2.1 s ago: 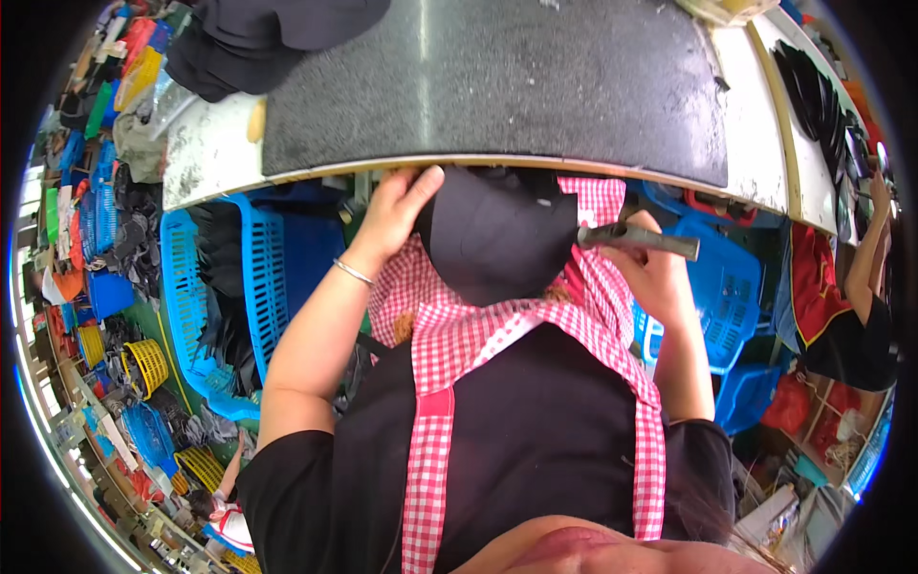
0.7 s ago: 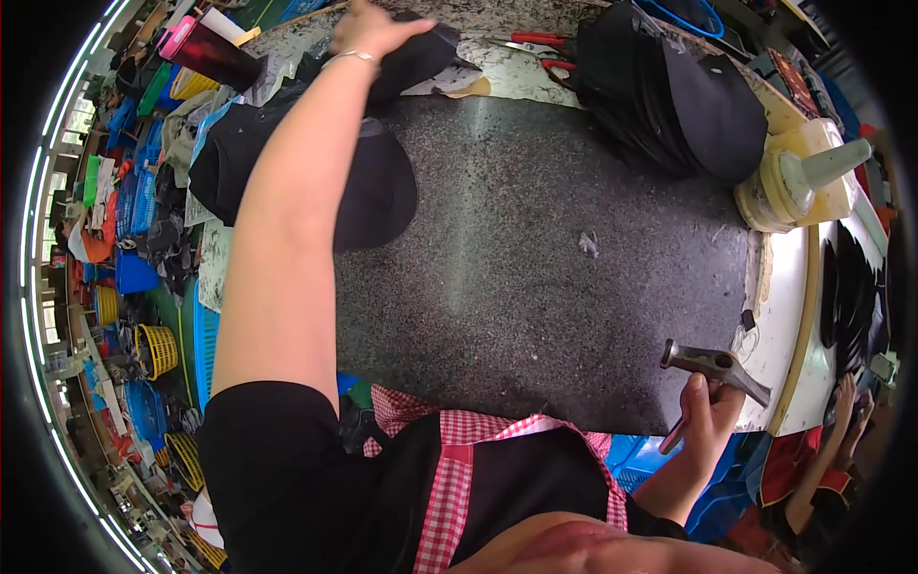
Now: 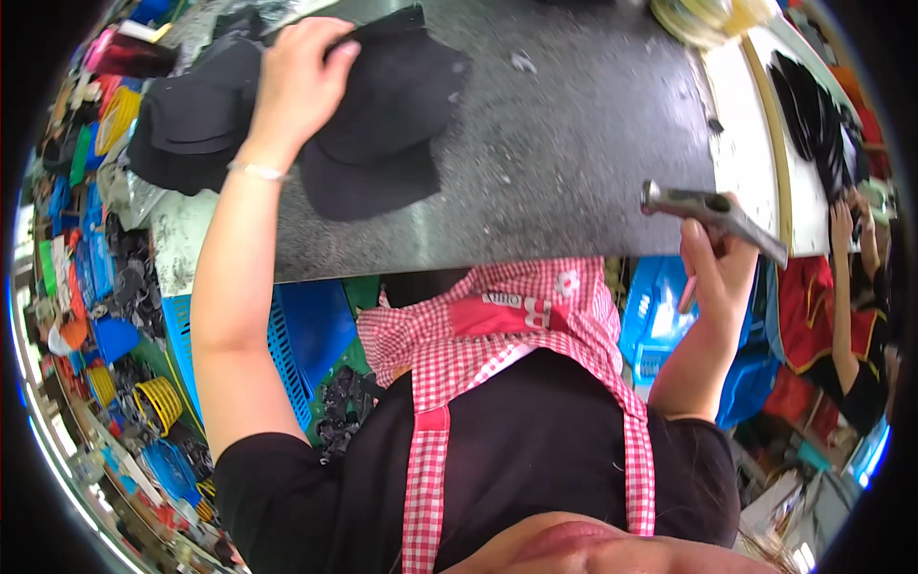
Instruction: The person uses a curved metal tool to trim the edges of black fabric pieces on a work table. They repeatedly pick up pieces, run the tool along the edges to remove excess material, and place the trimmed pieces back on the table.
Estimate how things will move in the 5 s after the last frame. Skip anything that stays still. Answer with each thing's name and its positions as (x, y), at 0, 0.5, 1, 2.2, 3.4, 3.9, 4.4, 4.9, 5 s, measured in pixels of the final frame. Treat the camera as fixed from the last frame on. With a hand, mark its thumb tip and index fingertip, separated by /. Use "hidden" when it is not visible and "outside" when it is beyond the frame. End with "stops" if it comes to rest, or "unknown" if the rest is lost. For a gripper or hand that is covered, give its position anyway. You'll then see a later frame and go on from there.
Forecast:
metal hammer: (713, 215) (657, 210) (619, 202) (550, 220) (566, 310) (673, 188) (601, 170) (606, 149) (599, 155)
black fabric piece: (370, 184) (542, 241) (548, 259) (494, 263) (486, 313) (475, 318) stops
black fabric piece: (394, 89) (372, 147) (372, 147) (372, 147) (372, 147) (472, 221) (528, 243) (534, 249) (534, 249)
left hand: (351, 42)/(348, 22) (487, 226)/(511, 179) (523, 206)/(538, 182) (454, 233)/(462, 223) (432, 265)/(459, 255) (483, 137)/(481, 137) (502, 186)/(515, 163) (500, 192)/(515, 179) (501, 192)/(515, 179)
right hand: (679, 222)/(689, 202) (613, 221)/(628, 205) (571, 212)/(593, 190) (508, 227)/(528, 211) (524, 325)/(530, 304) (620, 216)/(639, 189) (555, 185)/(572, 164) (557, 170)/(568, 149) (558, 173)/(569, 152)

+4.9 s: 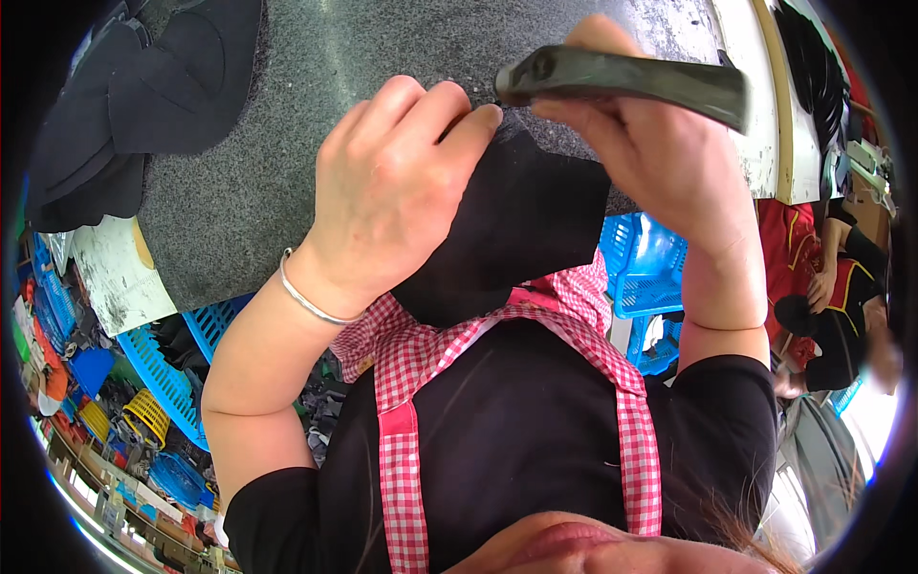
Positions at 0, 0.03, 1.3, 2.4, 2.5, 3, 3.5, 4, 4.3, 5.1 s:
metal hammer: (620, 80) (605, 86) (512, 112) (675, 204) (687, 201) (728, 159) (657, 28) outside outside outside
large stack of black fabric pieces: (97, 132) (97, 132) (97, 132) (97, 132) (97, 132) (97, 132) (113, 114) (143, 94) (125, 87) outside
black fabric piece: (448, 307) (448, 307) (448, 307) (510, 316) (515, 317) hidden hidden hidden hidden hidden
black fabric piece: (516, 212) (516, 212) (469, 227) (489, 277) (519, 293) hidden hidden hidden hidden hidden
left hand: (462, 138)/(484, 118) (464, 138)/(484, 118) (369, 198)/(372, 178) (431, 283)/(425, 268) (451, 298)/(457, 295) unknown
right hand: (547, 105)/(562, 76) (547, 109)/(561, 80) (445, 166)/(467, 132) (629, 211)/(648, 205) (642, 202)/(659, 199) (692, 155)/(708, 153) (629, 51)/(628, 31) (208, 6)/outside (147, 44)/(180, 11) outside

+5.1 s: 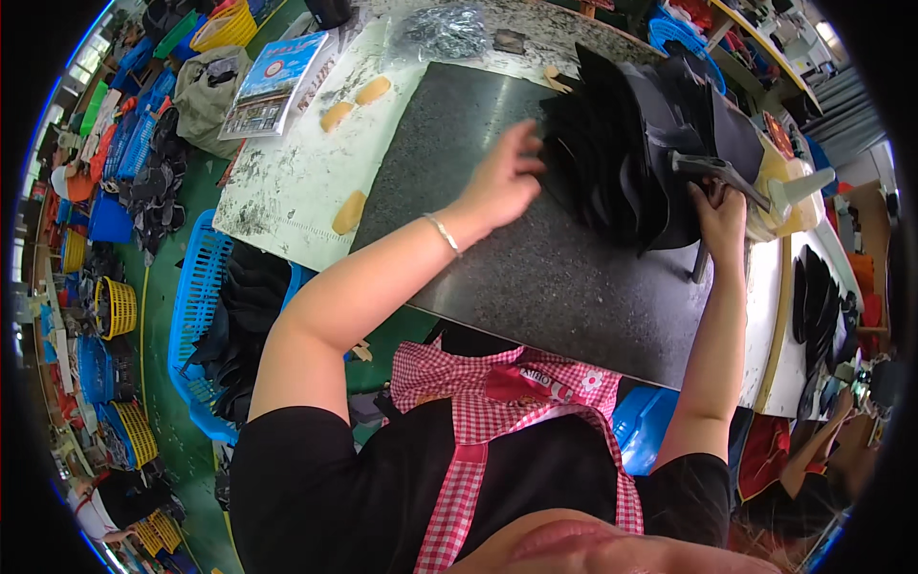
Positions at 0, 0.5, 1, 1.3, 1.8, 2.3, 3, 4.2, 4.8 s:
metal hammer: (714, 178) (696, 373) (690, 347) (662, 357) (664, 351) (667, 328) (664, 322) (609, 311) (588, 384)
large stack of black fabric pieces: (638, 151) (631, 178) stops
black fabric piece: hidden (624, 362) (587, 350) (591, 349) (591, 363) (591, 363) (588, 362) (562, 355) (535, 389)
left hand: (546, 190)/(541, 127) (619, 352)/(649, 305) (585, 315)/(598, 286) (565, 325)/(593, 287) (598, 324)/(611, 304) (597, 316)/(618, 307) (588, 315)/(599, 309) (531, 317)/(539, 313) (492, 396)/(521, 393)
right hand: (690, 187)/(701, 179) (668, 363)/(676, 358) (658, 351)/(670, 340) (633, 355)/(647, 347) (637, 349)/(648, 340) (639, 329)/(648, 322) (638, 320)/(647, 312) (581, 317)/(597, 310) (566, 395)/(576, 382)

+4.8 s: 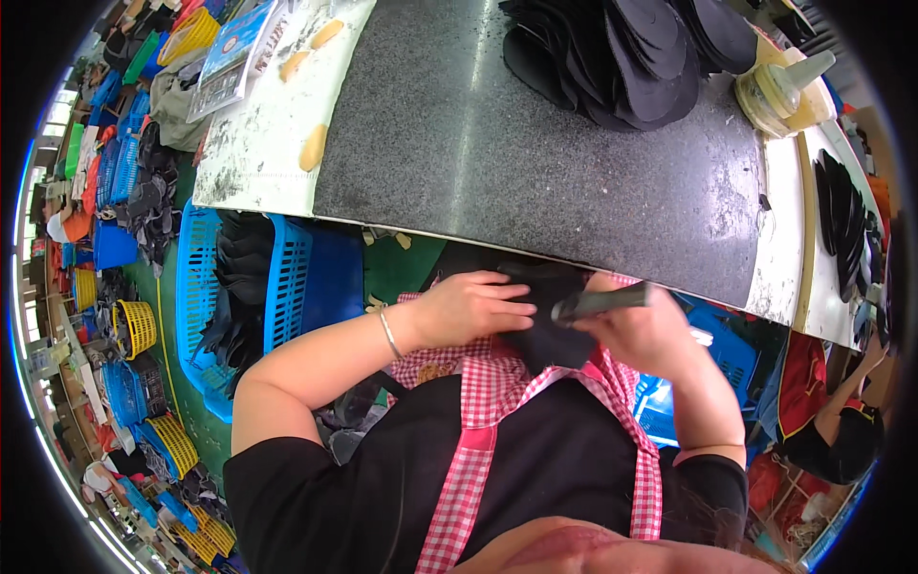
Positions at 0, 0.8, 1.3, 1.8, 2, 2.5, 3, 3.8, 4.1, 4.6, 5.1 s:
metal hammer: (605, 303) (689, 265) (717, 255) (726, 33) (721, 77) (685, 206) (671, 210) (658, 191) (660, 175) (636, 191) (608, 183)
black fabric piece: hidden (651, 28) (636, 14) outside outside (621, 246) (607, 248) (599, 240) (598, 237) (578, 241) (561, 239)
left hand: (498, 329)/(531, 322) (623, 35)/(614, 11) (588, 5)/outside outside unknown
right hand: (580, 317)/(591, 301) (658, 276)/(665, 264) (682, 264)/(694, 250) (682, 24)/(692, 24) (652, 23)/(669, 32) (651, 212)/(660, 197) (631, 219)/(643, 212) (624, 199)/(632, 185) (626, 185)/(633, 169) (608, 202)/(618, 186) (570, 210)/(583, 199)

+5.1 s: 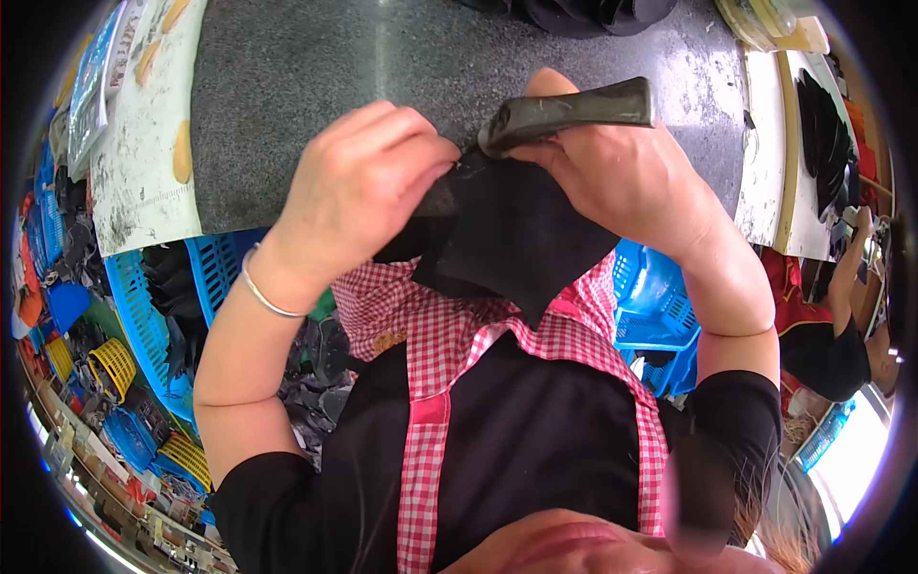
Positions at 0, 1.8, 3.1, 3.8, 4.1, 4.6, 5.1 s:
metal hammer: (568, 112) hidden (632, 112) (623, 95) (587, 139) (546, 119) (495, 135)
black fabric piece: (516, 232) (575, 271) hidden hidden hidden hidden hidden
black fabric piece: hidden hidden (552, 226) (543, 227) (520, 242) (512, 245) (520, 278)
right hand: (518, 152)/(534, 137) outside (585, 125)/(597, 105) (576, 118)/(586, 98) (542, 143)/(560, 120) (499, 158)/(510, 131) (478, 162)/(464, 137)

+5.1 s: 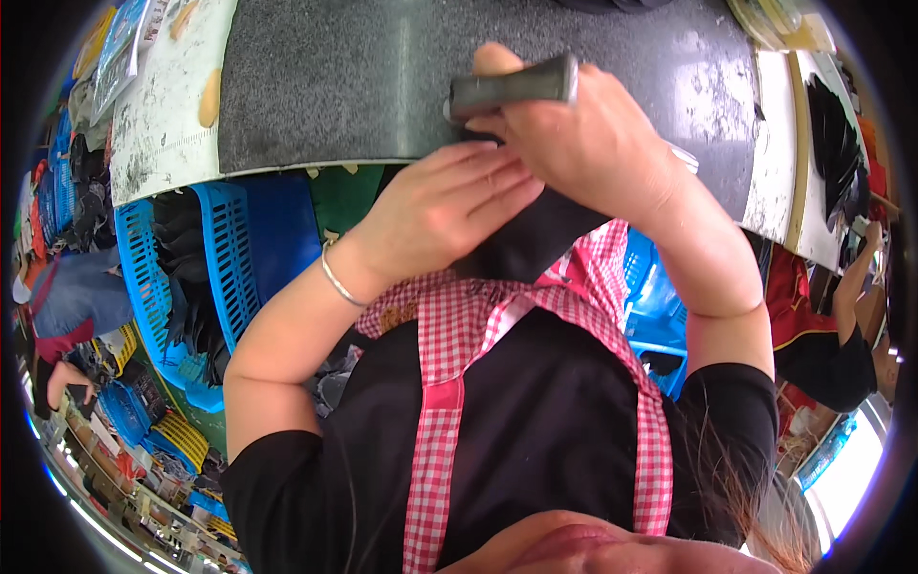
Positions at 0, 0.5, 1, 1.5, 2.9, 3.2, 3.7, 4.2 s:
metal hammer: (514, 90) (702, 57) outside hidden (634, 47) (620, 44) (574, 79) (518, 89)
black fabric piece: hidden hidden outside (640, 61) (562, 166) (555, 167) (528, 190) (516, 204)
left hand: (484, 210)/(533, 185) (535, 112)/(546, 93) outside (527, 84)/(592, 58) (514, 106)/(528, 79) (502, 108)/(514, 90) (456, 128)/(464, 114) (431, 196)/(459, 174)
right hand: (497, 114)/(485, 92) (649, 67)/(660, 54) outside outside (581, 67)/(591, 43) (575, 71)/(584, 50) (529, 100)/(545, 80) (488, 117)/(480, 98)

